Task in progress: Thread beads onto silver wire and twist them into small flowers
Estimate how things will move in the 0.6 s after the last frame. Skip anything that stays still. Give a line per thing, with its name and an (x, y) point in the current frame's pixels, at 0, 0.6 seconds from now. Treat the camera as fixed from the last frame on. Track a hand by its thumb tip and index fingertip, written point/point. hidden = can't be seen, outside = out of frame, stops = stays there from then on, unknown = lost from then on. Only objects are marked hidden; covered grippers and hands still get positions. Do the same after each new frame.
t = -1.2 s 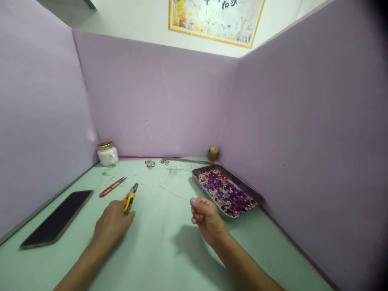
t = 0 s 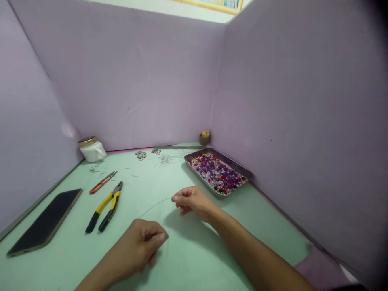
thin silver wire strands: (167, 200) (164, 215)
left hand: (165, 235)/(159, 257) (166, 208)/(166, 214)
right hand: (173, 198)/(174, 202) (164, 214)/(166, 216)

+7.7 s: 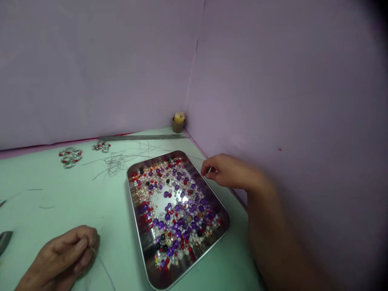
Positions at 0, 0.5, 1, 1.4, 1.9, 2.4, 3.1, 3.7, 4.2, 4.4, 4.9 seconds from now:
thin silver wire strands: hidden (99, 247) (100, 246) (101, 245) (102, 246) (102, 244) (67, 237) (61, 231) (56, 229) (17, 233) (69, 225)
metal tray of beads: (176, 212) (173, 213) (176, 212) (172, 212) (172, 212) (172, 212) (172, 212) (190, 200) (197, 192) stops
right hand: (209, 176)/(202, 178) (179, 227)/(170, 230) (204, 183)/(202, 184) (197, 225)/(191, 227) (195, 227)/(188, 231) (183, 232)/(181, 233) (136, 253)/(128, 248) (149, 217)/(142, 221) (135, 212)/(137, 216) (81, 237)/(91, 237) (97, 234)/(99, 228)

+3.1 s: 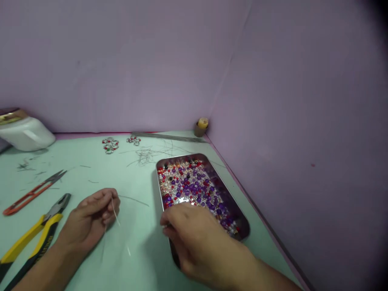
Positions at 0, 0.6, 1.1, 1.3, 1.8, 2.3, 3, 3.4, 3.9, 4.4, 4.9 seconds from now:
thin silver wire strands: (115, 204) (110, 198) (108, 196) (88, 191) (114, 196) (116, 195) (115, 204) (108, 207) (74, 244) (65, 258) (59, 267)
metal tray of beads: (199, 202) (212, 199) (217, 193) stops
small clear bead: hidden hidden hidden hidden (141, 207) (140, 211) (127, 216) (126, 222) (118, 282) (114, 277) (110, 277)
left hand: (115, 196)/(116, 197) (106, 195)/(108, 196) (105, 195)/(106, 196) (88, 192)/(90, 193) (110, 190)/(113, 196) (112, 187)/(115, 197) (115, 195)/(117, 200) (107, 199)/(107, 201) (61, 241)/(61, 238) (53, 241)/(53, 242) (40, 251)/(45, 255)
right hand: (172, 226)/(165, 222) (177, 204)/(170, 207) (168, 196)/(168, 201) (134, 203)/(137, 206) (137, 207)/(136, 204) (137, 211)/(136, 211) (120, 220)/(124, 216) (127, 221)/(132, 212) (128, 257)/(130, 246) (120, 267)/(124, 245) (117, 271)/(119, 249)

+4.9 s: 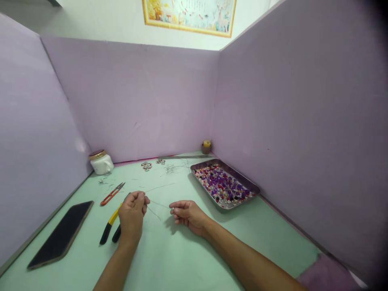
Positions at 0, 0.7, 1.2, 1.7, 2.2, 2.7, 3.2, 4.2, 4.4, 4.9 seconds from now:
thin silver wire strands: (150, 203) (150, 202) (166, 223) (170, 226) (172, 222) (170, 220) (164, 206) (148, 202) stops
small clear bead: (172, 210) (171, 210) (201, 245) outside outside outside hidden hidden hidden hidden
left hand: (145, 193)/(145, 197) (144, 194)/(144, 197) (166, 216)/(164, 220) (173, 224)/(175, 220) (171, 222)/(175, 216) (170, 216)/(168, 219) (162, 206)/(158, 212) (139, 197)/(141, 200) stops
right hand: (173, 211)/(170, 207) (173, 212)/(170, 208) (185, 200)/(182, 195) (170, 223)/(172, 222) (172, 218)/(175, 219) (184, 197)/(183, 199) (187, 203)/(182, 205) (175, 209)/(174, 206) stops

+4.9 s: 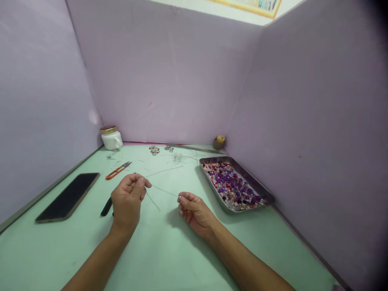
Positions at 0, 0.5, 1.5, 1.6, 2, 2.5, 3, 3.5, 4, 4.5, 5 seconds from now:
thin silver wire strands: (152, 186) (157, 188) (173, 218) (173, 217) (176, 211) (178, 209) (179, 208) (178, 208) (169, 200) stops
small clear bead: (179, 197) (179, 198) (174, 213) (174, 211) (176, 205) (178, 202) (179, 202) (179, 200) hidden hidden hidden
left hand: (145, 179)/(145, 181) (151, 183)/(150, 185) (173, 211)/(170, 216) (174, 209)/(170, 215) (175, 209)/(175, 211) (174, 206)/(174, 215) (175, 205)/(177, 212) (175, 204)/(177, 214) (172, 193)/(170, 201) (178, 201)/(175, 200) (174, 197)/(171, 197)
right hand: (181, 199)/(181, 195) (179, 200)/(180, 197) (173, 220)/(174, 210) (173, 216)/(174, 208) (177, 210)/(174, 203) (179, 206)/(176, 201) (181, 205)/(178, 201) (181, 205)/(177, 200) (178, 210)/(177, 206) (174, 208)/(174, 215) (173, 216)/(175, 223)

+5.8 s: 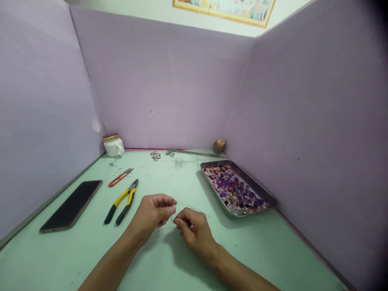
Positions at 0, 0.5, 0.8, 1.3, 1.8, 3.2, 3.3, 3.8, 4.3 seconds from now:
yellow and black pliers: (125, 198) (125, 198) (125, 198) (125, 198) (125, 198) (125, 198) (125, 198) (134, 195) (142, 193)
thin silver wire strands: (176, 209) (174, 206) (174, 207) (174, 209) (180, 218) (187, 209) (189, 200) (200, 190) (210, 190)
small clear bead: hidden hidden hidden hidden hidden (187, 231) (186, 227) (192, 216) (192, 216)
left hand: (177, 207)/(176, 205) (176, 205)/(174, 203) (177, 205)/(173, 205) (176, 207)/(172, 210) (184, 218)/(179, 222) (184, 211)/(182, 215) (187, 214)/(184, 220) unknown
right hand: (178, 220)/(177, 227) (177, 216)/(175, 226) (178, 217)/(180, 228) (174, 220)/(177, 232) (180, 208)/(181, 211) (191, 193)/(192, 199) (193, 190)/(193, 196) (210, 181)/(210, 184) (207, 182)/(209, 184)

